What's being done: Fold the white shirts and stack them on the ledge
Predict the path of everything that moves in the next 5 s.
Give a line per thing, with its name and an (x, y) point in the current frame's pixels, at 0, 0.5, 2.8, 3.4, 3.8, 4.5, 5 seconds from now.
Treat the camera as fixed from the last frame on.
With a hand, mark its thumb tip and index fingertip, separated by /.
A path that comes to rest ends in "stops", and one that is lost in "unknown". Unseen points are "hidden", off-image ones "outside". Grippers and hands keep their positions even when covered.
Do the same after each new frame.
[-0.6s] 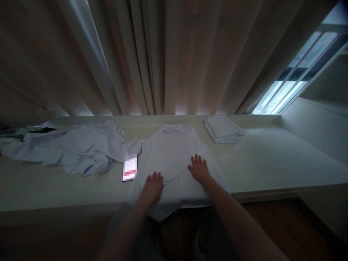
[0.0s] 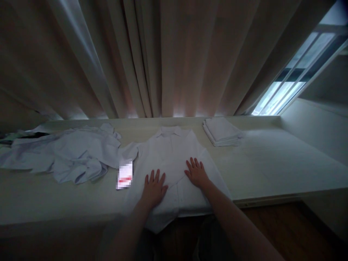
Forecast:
left hand: (166, 186)/(165, 174) (167, 187)/(165, 174) (84, 145)/(78, 140) (159, 119)/(158, 104) (183, 181)/(189, 171) (147, 154)/(145, 153) (147, 150)/(147, 149)
right hand: (186, 171)/(187, 161) (184, 171)/(184, 161) (182, 173)/(182, 163) (182, 172)/(182, 162) (191, 173)/(186, 169) (191, 179)/(192, 182) (158, 144)/(158, 141)

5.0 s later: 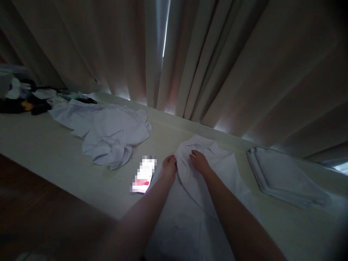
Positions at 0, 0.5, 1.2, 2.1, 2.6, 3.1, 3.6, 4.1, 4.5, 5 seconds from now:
white collared shirt: (200, 197) (196, 196) (197, 192) (201, 195) (201, 195) (201, 195) (199, 189) (196, 186) stops
left hand: (178, 159)/(176, 156) (168, 158)/(168, 155) (168, 160)/(164, 153) (190, 182)/(186, 168) (189, 177)/(186, 164) (192, 170)/(189, 159) (186, 142)/(182, 140) (185, 137)/(183, 140) (186, 136)/(187, 140) (183, 136)/(183, 133)
right hand: (191, 155)/(190, 152) (188, 142)/(187, 146) (185, 140)/(185, 140) (225, 190)/(227, 179) (225, 190)/(230, 179) (225, 182)/(229, 174) (225, 173)/(229, 166) (222, 170)/(225, 164) (221, 170)/(225, 164) unknown

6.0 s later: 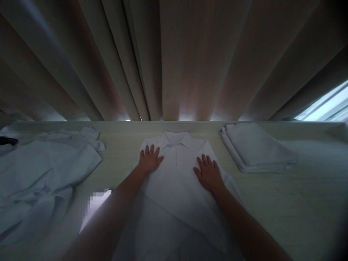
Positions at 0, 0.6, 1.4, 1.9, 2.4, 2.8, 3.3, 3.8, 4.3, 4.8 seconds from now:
white collared shirt: (177, 196) (177, 196) (177, 196) (177, 196) (177, 196) (178, 211) (176, 251) stops
left hand: (163, 157)/(158, 147) (162, 192)/(160, 175) unknown

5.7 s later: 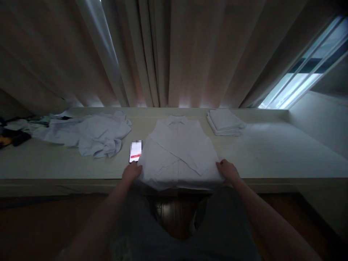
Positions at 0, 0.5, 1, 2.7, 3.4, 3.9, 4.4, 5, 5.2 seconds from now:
left hand: (142, 166)/(138, 165) (142, 165)/(142, 167) (143, 173)/(142, 165) (154, 130)/(150, 128) (155, 121)/(154, 118) (153, 118)/(151, 115) (165, 125)/(162, 119) (170, 138)/(168, 132) (170, 143)/(168, 136)
right hand: (218, 163)/(221, 165) (225, 164)/(226, 165) (231, 173)/(226, 172) (206, 129)/(207, 131) (207, 122)/(207, 122) (206, 116)/(206, 116) (197, 124)/(199, 119) (187, 139)/(188, 133) unknown

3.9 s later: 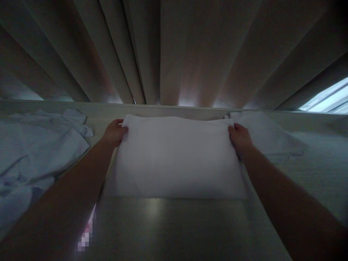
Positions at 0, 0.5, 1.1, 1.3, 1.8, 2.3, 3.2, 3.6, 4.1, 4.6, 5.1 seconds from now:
white collared shirt: (178, 158) (177, 159) (177, 159) (177, 159) (177, 159) (177, 159) (177, 159) (177, 159) (180, 202) (160, 216) (120, 243)
left hand: (129, 129)/(126, 121) (149, 146)/(145, 133) (159, 178)/(156, 161) (159, 195)/(155, 175) (171, 247)/(165, 212) (164, 253)/(158, 217) unknown
right hand: (228, 127)/(226, 127) (213, 146)/(216, 134) (193, 179)/(194, 162) unknown

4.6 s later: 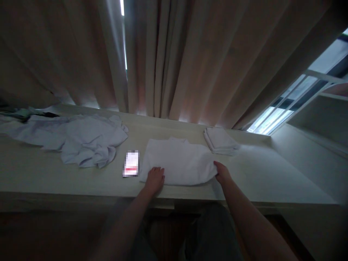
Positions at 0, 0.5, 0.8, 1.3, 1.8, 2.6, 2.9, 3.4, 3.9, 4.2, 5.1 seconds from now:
white collared shirt: (172, 160) (163, 156) (161, 159) (162, 160) (162, 159) (181, 167) stops
left hand: (164, 177)/(165, 170) (142, 164)/(150, 164) (145, 166)/(149, 164) (157, 172)/(156, 161) (159, 178)/(158, 167) (179, 186)/(176, 175) (178, 177)/(178, 167) (178, 175)/(177, 165) (178, 175)/(177, 165) (178, 176)/(177, 166) (176, 159)/(175, 151)

